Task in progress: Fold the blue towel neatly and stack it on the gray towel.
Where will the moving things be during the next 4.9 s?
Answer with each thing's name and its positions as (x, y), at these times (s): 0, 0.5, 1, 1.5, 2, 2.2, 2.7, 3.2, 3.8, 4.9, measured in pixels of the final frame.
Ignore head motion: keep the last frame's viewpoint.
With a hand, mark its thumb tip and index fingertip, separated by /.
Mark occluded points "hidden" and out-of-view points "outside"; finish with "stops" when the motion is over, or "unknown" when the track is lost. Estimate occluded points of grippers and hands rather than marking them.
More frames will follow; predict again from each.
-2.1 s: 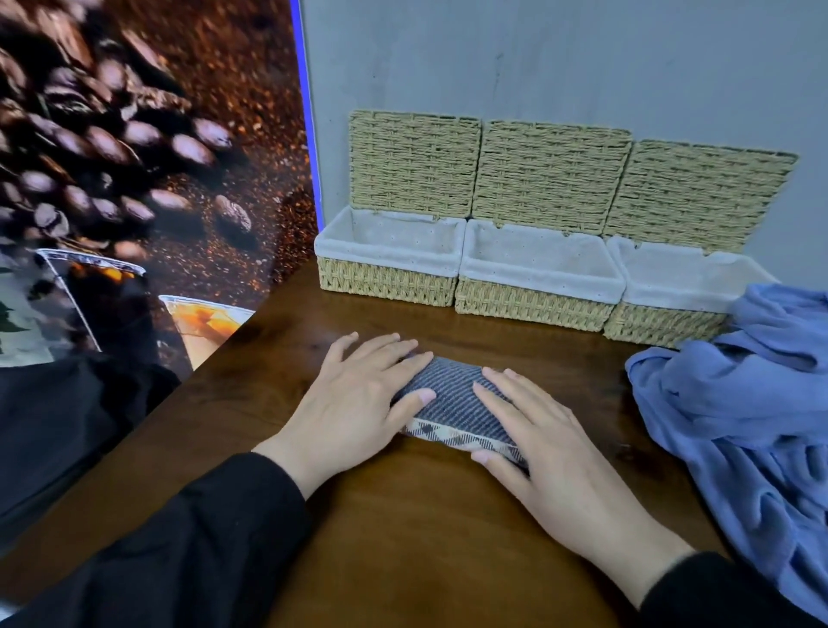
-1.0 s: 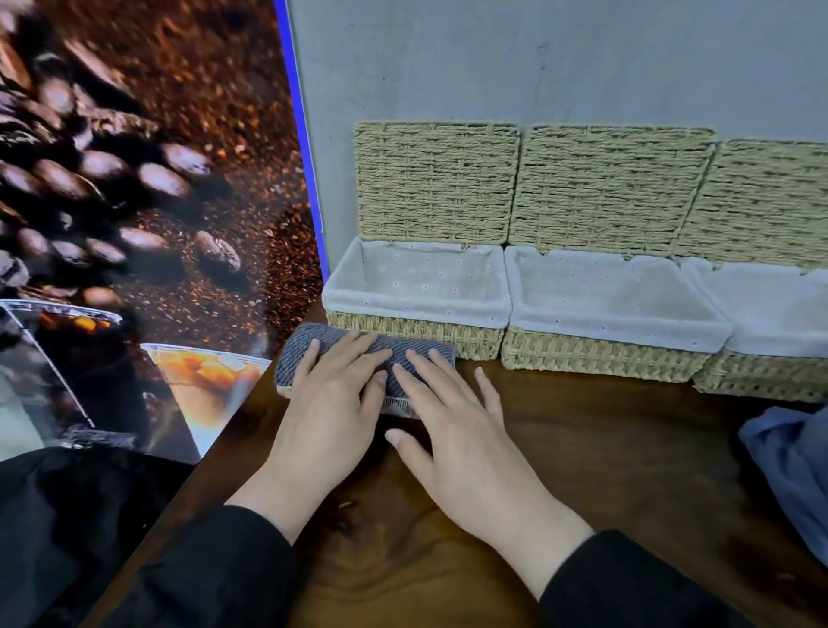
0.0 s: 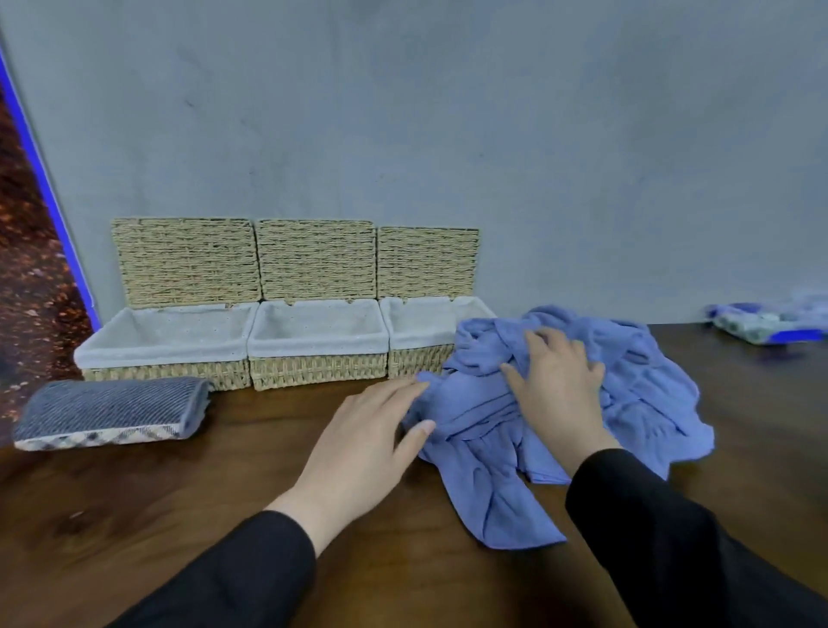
blue Yoga Fitness towel: (530, 356) (515, 349) (383, 377) (200, 431) (183, 455) (247, 429) (219, 272) (203, 372) (271, 499) (271, 474)
left hand: (431, 415)/(428, 366) (479, 287)/(500, 318) (315, 222)/(344, 261) (167, 301)/(146, 308) (236, 321)/(232, 295) (246, 422)/(245, 429) outside/(11, 204) outside (156, 311)/(165, 343) (256, 466)/(242, 495)
right hand: (509, 365)/(527, 347) (495, 303)/(489, 319) (421, 317)/(428, 260) (280, 323)/(290, 330) (228, 280)/(226, 305) (297, 222)/(295, 269) (404, 142)/(380, 178) (456, 145)/(451, 192) (430, 340)/(444, 379) (306, 468)/(313, 471)

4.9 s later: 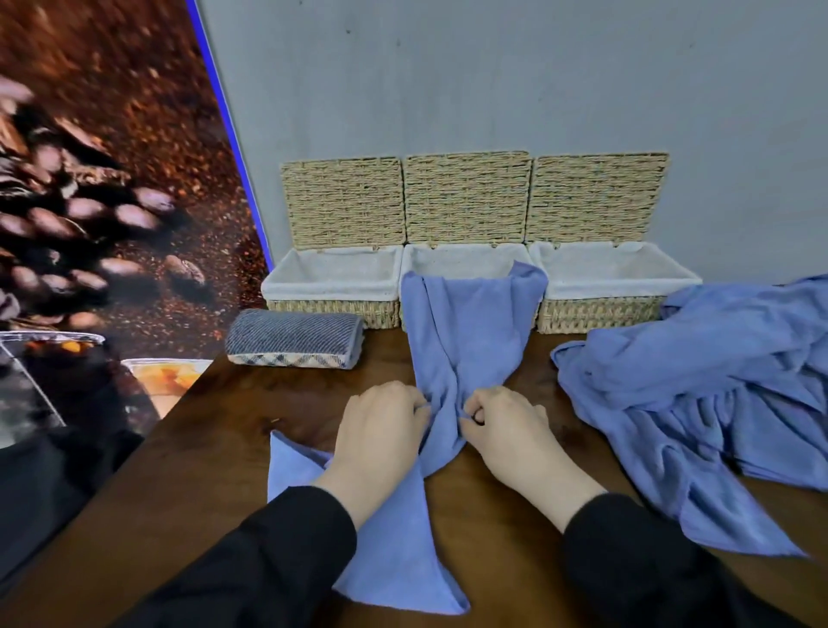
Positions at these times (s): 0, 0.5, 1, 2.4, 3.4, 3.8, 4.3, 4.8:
blue Yoga Fitness towel: (440, 414) (458, 315) (457, 355) (453, 355) (481, 333) (516, 437) (478, 363) (455, 240)
left hand: (414, 403)/(404, 429) (381, 240)/(394, 253) (437, 398)/(440, 362) (376, 361)/(379, 323) (344, 238)/(344, 249) (493, 331)/(503, 240) (357, 203)/(356, 216) (248, 67)/(241, 92)
right hand: (461, 413)/(468, 416) (552, 249)/(570, 256) (464, 411)/(464, 373) (549, 380)/(524, 334) (711, 158)/(679, 187) (499, 276)/(485, 289) (516, 382)/(579, 406) (704, 83)/(667, 85)

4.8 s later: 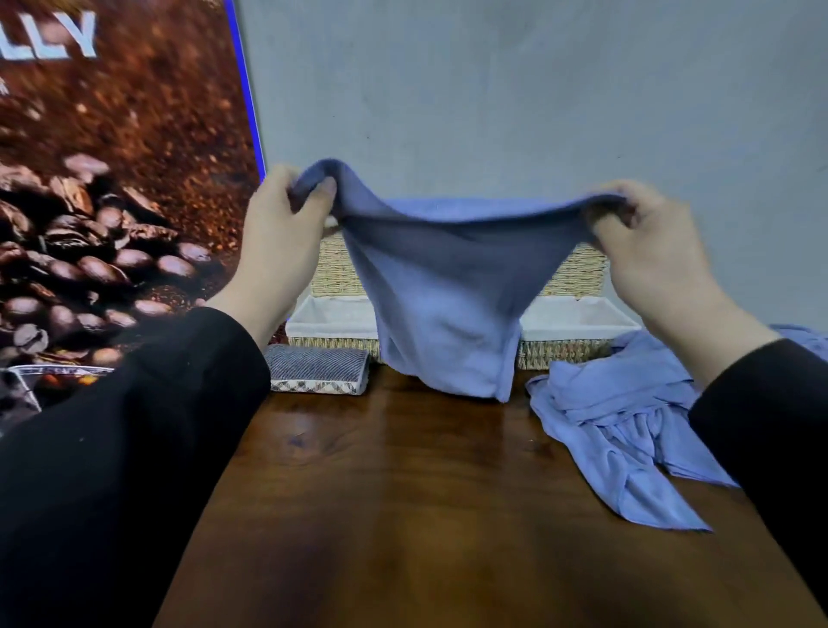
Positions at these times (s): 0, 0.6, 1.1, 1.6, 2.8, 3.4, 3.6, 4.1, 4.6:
blue Yoga Fitness towel: (450, 291) (464, 367) (463, 385) (458, 451) (454, 442) (435, 454) (436, 467) (443, 462) (439, 448)
left hand: (327, 187)/(321, 200) (367, 305)/(373, 310) (345, 416)/(345, 437) (409, 484)/(414, 457) (404, 364)/(406, 356) (422, 375)/(415, 345) (427, 396)/(420, 367) (434, 383)/(440, 385) (421, 364)/(425, 373)
right hand: (591, 207)/(571, 208) (571, 293)/(563, 321) (561, 432)/(578, 461) (494, 504)/(494, 494) (437, 324)/(442, 325) (423, 412)/(427, 410) (444, 412)/(439, 388) (444, 404)/(442, 369) (431, 406)/(453, 411)

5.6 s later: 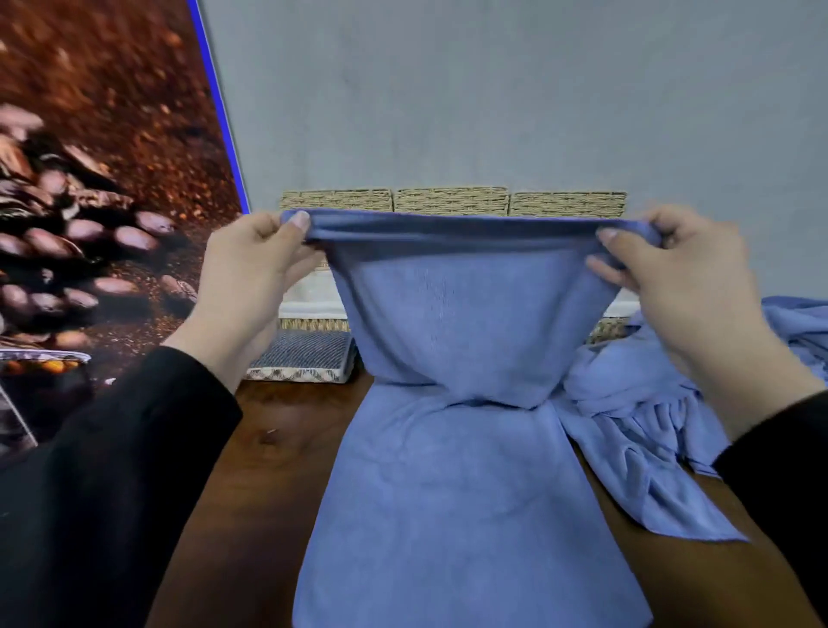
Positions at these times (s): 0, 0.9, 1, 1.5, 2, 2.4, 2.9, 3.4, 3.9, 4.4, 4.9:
blue Yoga Fitness towel: (463, 414) (459, 407) (457, 413) (459, 463) (450, 479) (447, 473) (449, 472) (421, 460) (406, 468) (403, 462) (384, 466)
left hand: (304, 217)/(312, 233) (298, 238)/(317, 246) (296, 283)/(319, 298) (349, 456)/(342, 470) (324, 509)/(315, 522) (320, 522)/(305, 536) (329, 564)/(283, 571) (494, 572)/(485, 525) (362, 510)/(405, 513) (298, 451)/(327, 451) (275, 450)/(306, 444)
right hand: (600, 226)/(606, 240) (607, 229)/(607, 255) (596, 289)/(591, 302) (551, 491)/(547, 497) (559, 569)/(561, 578) (572, 548)/(576, 560) (593, 582)/(584, 571) (491, 557)/(482, 545) (445, 572)/(470, 558) (512, 469)/(516, 430) (470, 510)/(478, 487)

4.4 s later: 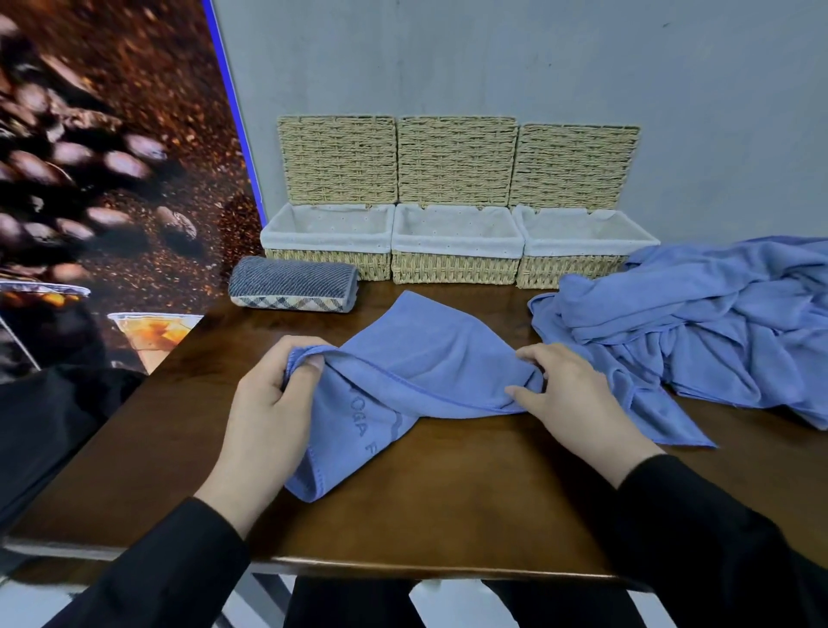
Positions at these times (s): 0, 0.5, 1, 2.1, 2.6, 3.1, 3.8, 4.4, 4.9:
blue Yoga Fitness towel: (408, 375) (390, 376) (381, 371) (398, 363) (400, 341) (458, 322) (422, 412) (413, 410) (411, 408)
left hand: (310, 357)/(338, 357) (288, 356)/(319, 349) (254, 327)/(287, 320) (186, 259)/(218, 257) (158, 226)/(201, 235) (180, 160)/(231, 167) (403, 395)/(398, 357) (440, 453)/(438, 403) (447, 495)/(440, 479)
right hand: (508, 388)/(514, 355) (468, 420)/(476, 402) (500, 359)/(485, 357) (598, 309)/(546, 350) (616, 232)/(645, 255) (731, 95)/(744, 74) (451, 411)/(450, 365) (462, 480)/(453, 473) (467, 488)/(462, 483)

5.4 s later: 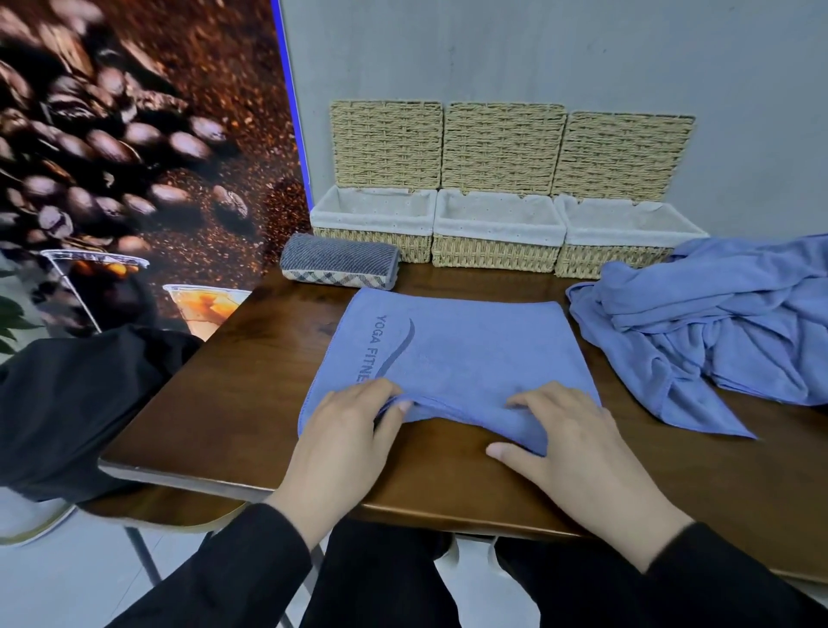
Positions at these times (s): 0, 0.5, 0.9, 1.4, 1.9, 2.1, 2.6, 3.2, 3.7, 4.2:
blue Yoga Fitness towel: (453, 363) (448, 360) (450, 366) (450, 390) (445, 373) (448, 373) (454, 343) (484, 352) (484, 353) (490, 310)
left hand: (402, 403)/(394, 420) (361, 434)/(375, 419) (328, 358)/(335, 378) (319, 345)/(333, 361) (347, 315)/(331, 303) (413, 359)/(422, 325) (458, 352)/(440, 347) (453, 357)/(463, 328) (456, 365)/(461, 335) (470, 335)/(476, 317)
right hand: (491, 447)/(505, 415) (565, 392)/(558, 388) (543, 404)/(546, 380) (586, 365)/(574, 374) (546, 322)/(563, 315) (495, 356)/(499, 342) (483, 343)/(484, 361) (511, 357)/(501, 354) (531, 429)/(510, 391) (522, 308)/(536, 333)

